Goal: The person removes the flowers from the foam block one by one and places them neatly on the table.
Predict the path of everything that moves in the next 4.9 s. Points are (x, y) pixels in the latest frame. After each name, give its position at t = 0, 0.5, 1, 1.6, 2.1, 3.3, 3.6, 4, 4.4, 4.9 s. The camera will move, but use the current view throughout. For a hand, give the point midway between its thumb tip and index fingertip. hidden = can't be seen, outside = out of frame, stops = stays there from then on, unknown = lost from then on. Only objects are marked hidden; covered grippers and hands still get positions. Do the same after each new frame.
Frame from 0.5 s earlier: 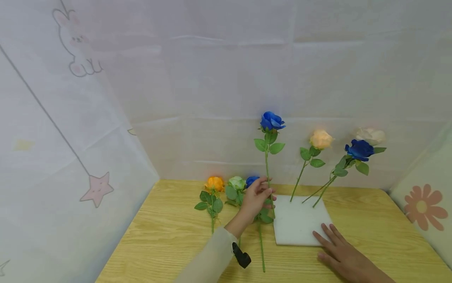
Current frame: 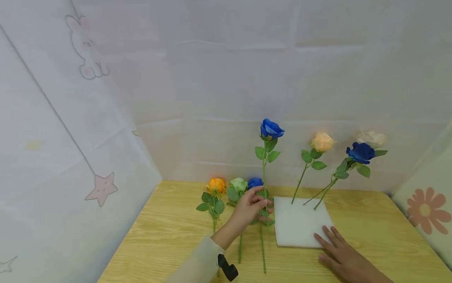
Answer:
bright blue rose with green stem: (264, 164) (244, 174) (227, 184) (213, 198) (202, 205) (197, 212) (200, 213) stops
left hand: (262, 193) (241, 204) (225, 213) (209, 223) (200, 226) (191, 227) (193, 225) (195, 225) (195, 225) (206, 214)

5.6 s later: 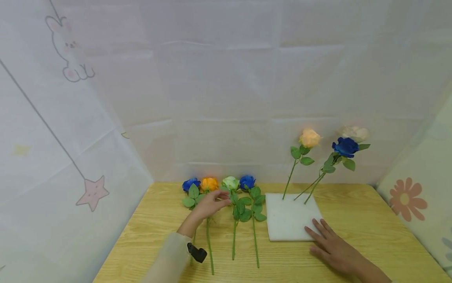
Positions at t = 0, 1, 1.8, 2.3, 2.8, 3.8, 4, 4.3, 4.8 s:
peach rose: (295, 163) (295, 163) (295, 163) (295, 163) (296, 165) (285, 158) (283, 160) (279, 162) (271, 164)
left hand: (225, 197) (259, 186) (277, 183) (283, 184) (284, 183) (281, 177) (279, 179) (275, 182) (267, 184)

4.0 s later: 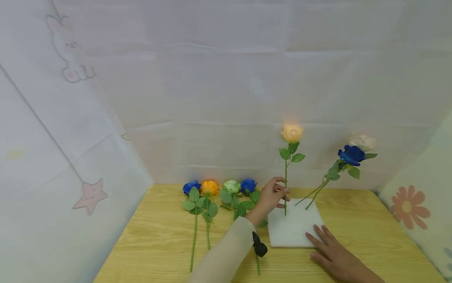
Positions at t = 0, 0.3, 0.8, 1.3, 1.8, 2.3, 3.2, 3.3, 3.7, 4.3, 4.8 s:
peach rose: (286, 166) (282, 168) (274, 170) (258, 174) (240, 183) (222, 191) (197, 201) (195, 203) (187, 206) (175, 210) (170, 213)
left hand: (282, 184) (277, 188) (270, 190) (254, 196) (234, 204) (215, 213) (189, 220) (187, 221) (180, 223) (170, 224) (165, 225)

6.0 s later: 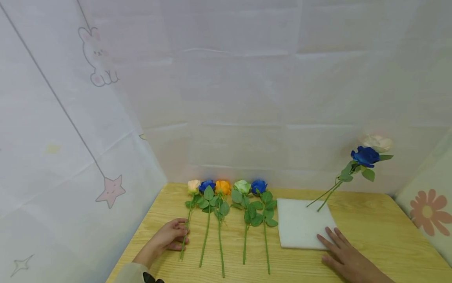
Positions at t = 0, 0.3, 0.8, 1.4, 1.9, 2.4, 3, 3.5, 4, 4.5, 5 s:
left hand: (182, 225) (182, 227) (180, 226) (210, 208) (234, 197) (252, 192) (274, 192) (287, 192) (298, 193) (309, 195) (315, 197)

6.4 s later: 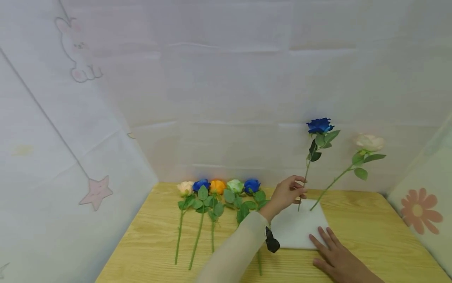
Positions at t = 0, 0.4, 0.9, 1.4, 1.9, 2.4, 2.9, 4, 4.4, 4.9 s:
dark blue rose with thin brown stem: (310, 160) (304, 161) (294, 165) (277, 164) (257, 167) (225, 174) (205, 181) (172, 193) (168, 196) (168, 204)
left hand: (302, 187) (295, 188) (285, 191) (270, 192) (250, 196) (220, 202) (203, 207) (172, 211) (167, 213) (165, 218)

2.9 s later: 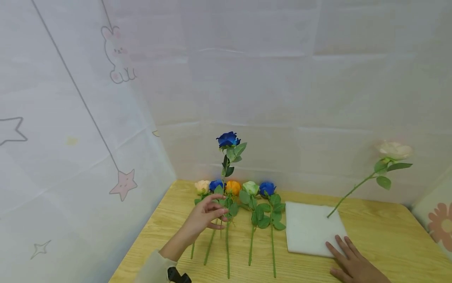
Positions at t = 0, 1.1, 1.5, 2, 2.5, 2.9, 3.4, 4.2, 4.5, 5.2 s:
dark blue rose with thin brown stem: (225, 177) (193, 187) (189, 190) (188, 197) (187, 204) (185, 209) (186, 211) (186, 206) stops
left hand: (220, 203) (190, 206) (185, 208) (182, 213) (180, 219) (178, 224) (178, 226) (178, 225) (186, 210) (244, 203)

